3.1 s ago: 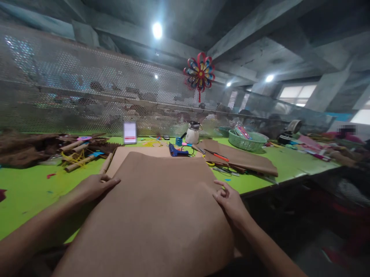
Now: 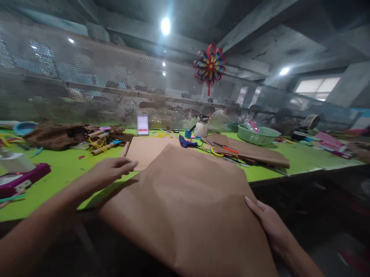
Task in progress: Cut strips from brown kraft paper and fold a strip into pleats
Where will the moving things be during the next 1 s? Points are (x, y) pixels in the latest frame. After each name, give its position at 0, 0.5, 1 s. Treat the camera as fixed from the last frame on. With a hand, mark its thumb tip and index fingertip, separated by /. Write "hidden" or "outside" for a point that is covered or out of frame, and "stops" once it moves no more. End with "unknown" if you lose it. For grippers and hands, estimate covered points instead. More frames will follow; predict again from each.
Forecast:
large brown kraft paper sheet: (191, 212) (182, 212) (182, 217)
left hand: (138, 174)/(134, 178) (158, 170)/(156, 177) (154, 177)/(154, 173)
right hand: (246, 200)/(238, 197) (246, 202)/(240, 194) (240, 206)/(231, 200)

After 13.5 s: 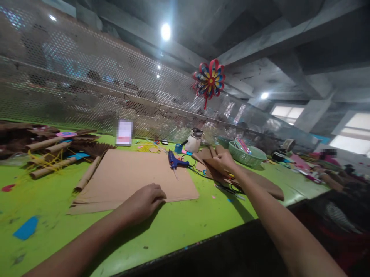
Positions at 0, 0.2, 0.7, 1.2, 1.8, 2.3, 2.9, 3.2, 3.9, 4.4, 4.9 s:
brown kraft paper strip: (216, 165) (216, 162) (185, 215) (151, 193) (163, 192) (176, 220) (173, 232) (160, 227) (154, 231) (154, 237) (156, 237)
left hand: (165, 199)/(166, 204) (169, 197)/(167, 203) (164, 206)/(168, 195) (143, 169)/(142, 167) (151, 180)/(153, 184) (148, 171)/(151, 180) (156, 186)/(159, 184) (156, 184)/(159, 182) (151, 183)/(156, 177) (154, 179)/(156, 183) (160, 185)/(150, 196)
right hand: (214, 157)/(219, 163) (216, 151)/(219, 157) outside/(119, 272) (185, 155)/(181, 162) (178, 158)/(170, 159) (151, 195)/(147, 199) (167, 174)/(163, 180) (169, 173)/(162, 175) (165, 181)/(161, 177) (164, 184)/(162, 183) (161, 188)/(159, 186)

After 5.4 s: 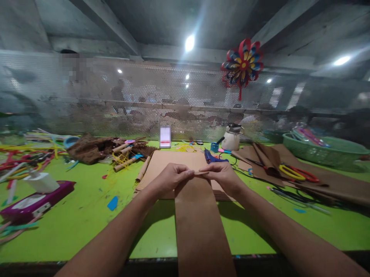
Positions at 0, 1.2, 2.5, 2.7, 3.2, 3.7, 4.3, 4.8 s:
brown kraft paper strip: (201, 225) (205, 225) (211, 226) (212, 225) (213, 226) (215, 224) (223, 226) (227, 226)
right hand: (202, 175)/(201, 172) (200, 175)/(200, 178) (198, 177)/(201, 179) (198, 176)/(201, 179) (198, 176)/(202, 178) (207, 165)/(210, 170) (202, 170)/(201, 176) (207, 166)/(205, 171)

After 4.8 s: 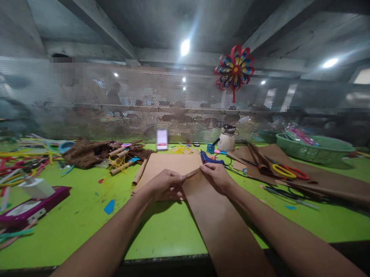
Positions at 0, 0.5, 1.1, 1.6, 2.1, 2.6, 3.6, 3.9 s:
brown kraft paper strip: (221, 225) (220, 225) (202, 231) (201, 232) (209, 231) (194, 232) (191, 237) (192, 238)
left hand: (188, 178)/(182, 187) (187, 179)/(184, 184) (189, 174)/(189, 180) (193, 189)/(193, 186) (182, 167)/(185, 174) (190, 185)/(188, 189) (178, 185)/(178, 186) (177, 186)/(176, 187)
right hand: (201, 167)/(200, 172) (202, 167)/(197, 171) (201, 172)/(195, 165) (200, 189)/(195, 184) (200, 181)/(199, 182) (192, 185)/(192, 187) stops

